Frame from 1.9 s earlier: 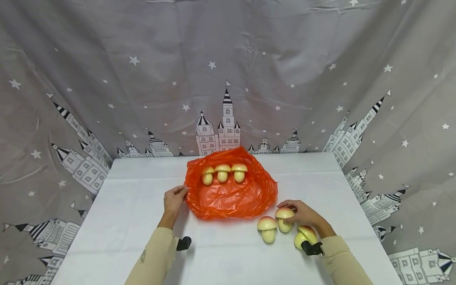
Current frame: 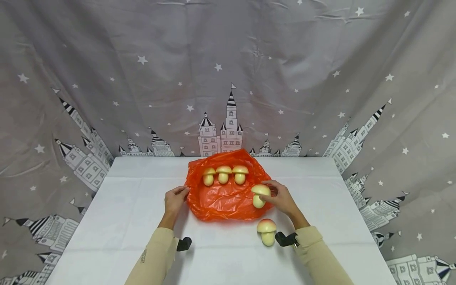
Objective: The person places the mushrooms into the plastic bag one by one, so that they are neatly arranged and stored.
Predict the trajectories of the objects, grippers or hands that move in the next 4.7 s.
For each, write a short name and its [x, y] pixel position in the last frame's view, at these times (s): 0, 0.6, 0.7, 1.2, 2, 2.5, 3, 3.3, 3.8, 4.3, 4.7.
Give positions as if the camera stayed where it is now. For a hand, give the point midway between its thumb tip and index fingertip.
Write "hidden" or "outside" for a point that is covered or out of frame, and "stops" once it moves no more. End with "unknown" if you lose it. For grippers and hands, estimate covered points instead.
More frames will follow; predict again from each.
yellow toy mushroom with reddish cap: [260, 195] [244, 190] [241, 190] [231, 190] [220, 190] [213, 193] stops
right hand: [251, 189] [235, 184] [233, 184] [223, 184] [211, 184] [203, 187] [201, 189] [200, 189] [200, 190] [208, 186] [222, 189]

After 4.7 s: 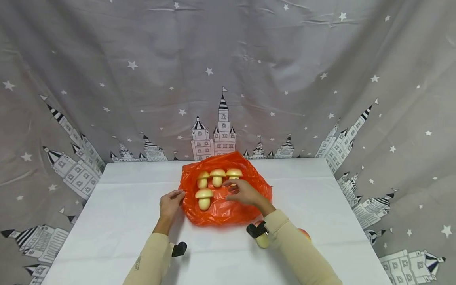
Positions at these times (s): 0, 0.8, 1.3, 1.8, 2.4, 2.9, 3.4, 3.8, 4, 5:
yellow toy mushroom with reddish cap: [262, 235] [262, 235] [262, 235] [262, 234] [263, 232] [264, 227] [260, 217] [250, 206] [245, 203] [230, 193]
right hand: [215, 192] [242, 214] [248, 226] [249, 231] [251, 230] [251, 224] [247, 215] [239, 204] [235, 201] [220, 188]

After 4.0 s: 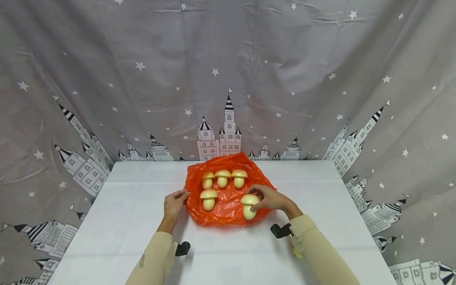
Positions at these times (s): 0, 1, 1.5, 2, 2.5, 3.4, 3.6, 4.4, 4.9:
yellow toy mushroom with reddish cap: [249, 205] [235, 195] [231, 194] [228, 194] [226, 196] stops
right hand: [239, 202] [225, 189] [221, 189] [218, 188] [217, 190] [225, 189] [230, 191] [256, 202] [272, 215]

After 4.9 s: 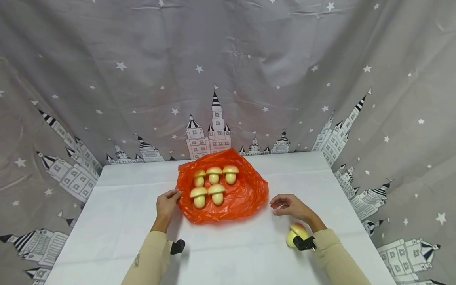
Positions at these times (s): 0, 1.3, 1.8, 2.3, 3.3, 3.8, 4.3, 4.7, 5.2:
yellow toy mushroom with reddish cap: [296, 235] [295, 232] [287, 224] [282, 215] [277, 205] [271, 198] [262, 195] [255, 192] [243, 191]
right hand: [264, 208] [285, 228] [280, 220] [274, 210] [268, 199] [263, 193] [253, 189] [246, 187] [234, 185]

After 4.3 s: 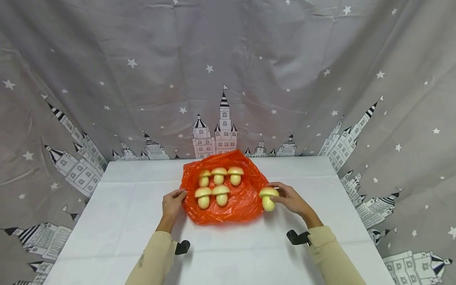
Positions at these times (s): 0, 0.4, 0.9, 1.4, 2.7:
yellow toy mushroom with reddish cap: [269, 198] [261, 195] [249, 193] [241, 190] [241, 194]
right hand: [259, 192] [251, 189] [240, 186] [233, 184] [231, 187]

